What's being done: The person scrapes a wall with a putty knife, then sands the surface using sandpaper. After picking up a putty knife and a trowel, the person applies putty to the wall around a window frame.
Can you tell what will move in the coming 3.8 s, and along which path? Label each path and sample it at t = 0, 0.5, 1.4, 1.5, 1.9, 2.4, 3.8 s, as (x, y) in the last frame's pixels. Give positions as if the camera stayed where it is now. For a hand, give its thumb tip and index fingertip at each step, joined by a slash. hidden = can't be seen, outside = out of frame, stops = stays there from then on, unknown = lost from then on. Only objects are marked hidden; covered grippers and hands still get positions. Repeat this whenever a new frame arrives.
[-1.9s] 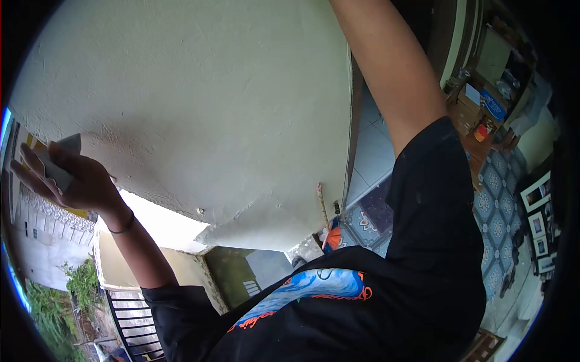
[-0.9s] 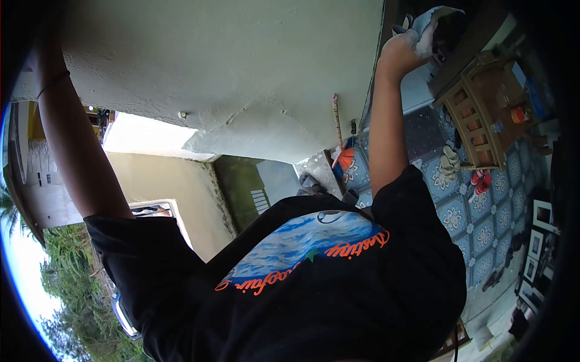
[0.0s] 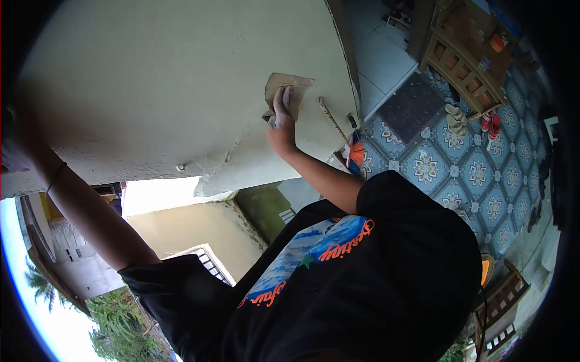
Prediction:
large sandpaper sheet: (286, 94) (277, 101) (310, 72) (313, 74) (287, 74) (260, 83) hidden
right hand: (277, 117)/(283, 89) (278, 114)/(271, 98) (284, 83)/(308, 63) (289, 83)/(299, 75) (264, 96)/(277, 79) (241, 113)/(250, 84) unknown

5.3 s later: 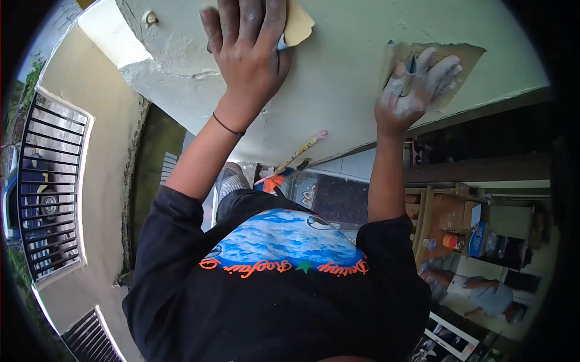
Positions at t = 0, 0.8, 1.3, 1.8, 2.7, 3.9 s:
large sandpaper sheet: (433, 74) (430, 95) (444, 91) (384, 113) (428, 88) (526, 90)
small folded sandpaper piece: (294, 25) (333, 60) (360, 16) (361, 23) (346, 71) outside
left hand: (273, 43)/outside (322, 74)/(319, 38) (343, 47)/(345, 2) (346, 55)/(353, 14) (328, 73)/(339, 44) unknown
right hand: (397, 74)/(423, 52) (406, 98)/(420, 80) (431, 84)/(464, 72) (365, 111)/(380, 95) (400, 96)/(428, 85) (497, 76)/(518, 68)

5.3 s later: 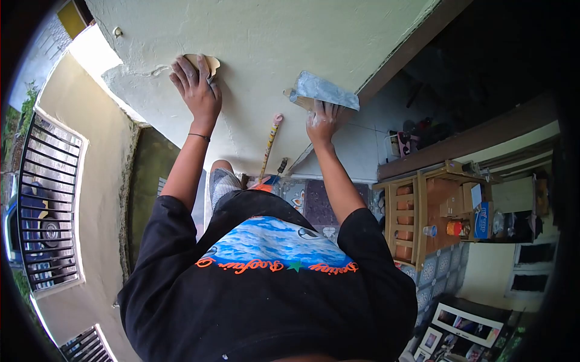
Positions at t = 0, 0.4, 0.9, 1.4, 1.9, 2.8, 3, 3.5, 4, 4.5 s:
large sandpaper sheet: (323, 93) (342, 70) (299, 55) (271, 46) (293, 11) (312, 50) (301, 81) (293, 62) (297, 49) (313, 29)
small folded sandpaper piece: (205, 66) (196, 60) (212, 61) (201, 46) (156, 65) (149, 57) (163, 65) (164, 66) (167, 67) (169, 68)
left hand: (210, 72)/(198, 49) (207, 70)/(193, 49) (218, 71)/(203, 49) (208, 57)/(188, 38) (168, 65)/(141, 60) (175, 62)/(149, 54) (180, 64)/(157, 53) (182, 66)/(162, 53) unknown
right hand: (313, 107)/(321, 83) (319, 92)/(330, 68) (283, 84)/(283, 56) (259, 71)/(254, 44) (270, 50)/(262, 18) (303, 83)/(290, 63) (299, 103)/(292, 80) (286, 85)/(278, 58) (278, 78)/(272, 52) (278, 60)/(280, 32)

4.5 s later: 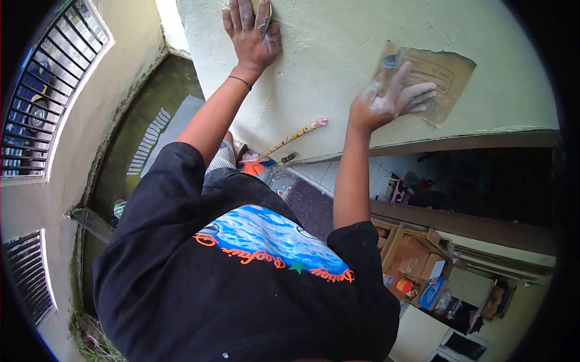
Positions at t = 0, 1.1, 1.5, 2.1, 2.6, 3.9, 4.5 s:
large sandpaper sheet: (426, 83) (307, 162) (311, 169) (299, 179) (290, 174) (303, 184) (320, 272)
small folded sandpaper piece: (266, 16) (279, 150) (294, 160) (284, 162) (271, 158) (281, 157) (322, 218)
left hand: (277, 22)/outside (274, 159)/(282, 145) (288, 170)/(296, 157) (296, 177)/(294, 177) (285, 169)/(284, 172) (291, 170)/(289, 164) (328, 219)/(325, 213)
right hand: (376, 84)/(399, 64) (319, 162)/(316, 160) (323, 170)/(319, 164) (313, 182)/(307, 173) (316, 186)/(308, 175) (317, 191)/(307, 181) (317, 280)/(302, 280)

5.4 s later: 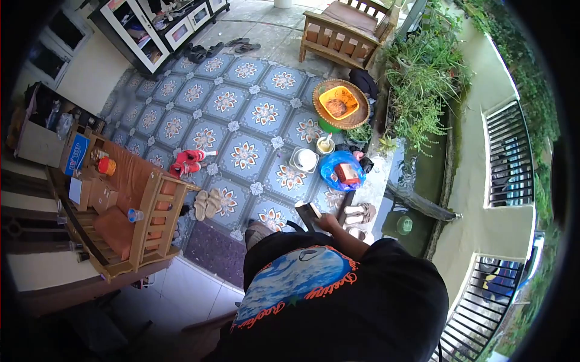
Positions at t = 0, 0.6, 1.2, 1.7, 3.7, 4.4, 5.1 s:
large sandpaper sheet: (309, 216) (221, 115) (193, 72) (179, 52) hidden (87, 56) (78, 60)
small folded sandpaper piece: hidden hidden hidden hidden (88, 96) (81, 88) (65, 89)
left hand: (244, 296)/(239, 297) (181, 211)/(182, 215) (171, 133)/(173, 138) (159, 128)/(159, 131) (91, 93)/(86, 98) (80, 87)/(82, 87) (64, 88)/(65, 90)
right hand: (313, 220)/(321, 221) (224, 121)/(237, 125) (271, 108)/(279, 112) (180, 50)/(188, 51) (120, 65)/(122, 67) (88, 54)/(88, 55) (78, 59)/(78, 60)

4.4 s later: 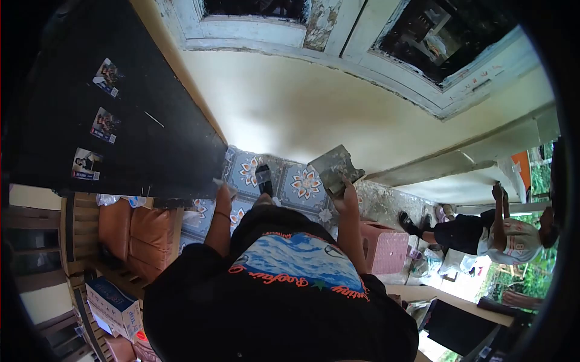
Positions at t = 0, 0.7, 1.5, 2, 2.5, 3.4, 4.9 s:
large sandpaper sheet: (335, 169) (331, 93) (316, 98) (306, 94) (313, 97) (374, 116) (317, 102)
small folded sandpaper piece: (221, 185) (214, 83) (205, 79) (212, 76) (216, 77) (193, 74) (224, 79)
left hand: (224, 181)/(229, 183) (213, 77)/(215, 77) (217, 79)/(204, 79) (221, 77)/(220, 78) (225, 77)/(228, 75) (203, 82)/(201, 83) (227, 76)/(229, 73)
right hand: (346, 176)/(340, 172) (335, 92)/(334, 87) (317, 91)/(311, 87) (308, 86)/(307, 80) (314, 92)/(311, 86) (372, 113)/(372, 113) (321, 93)/(316, 91)

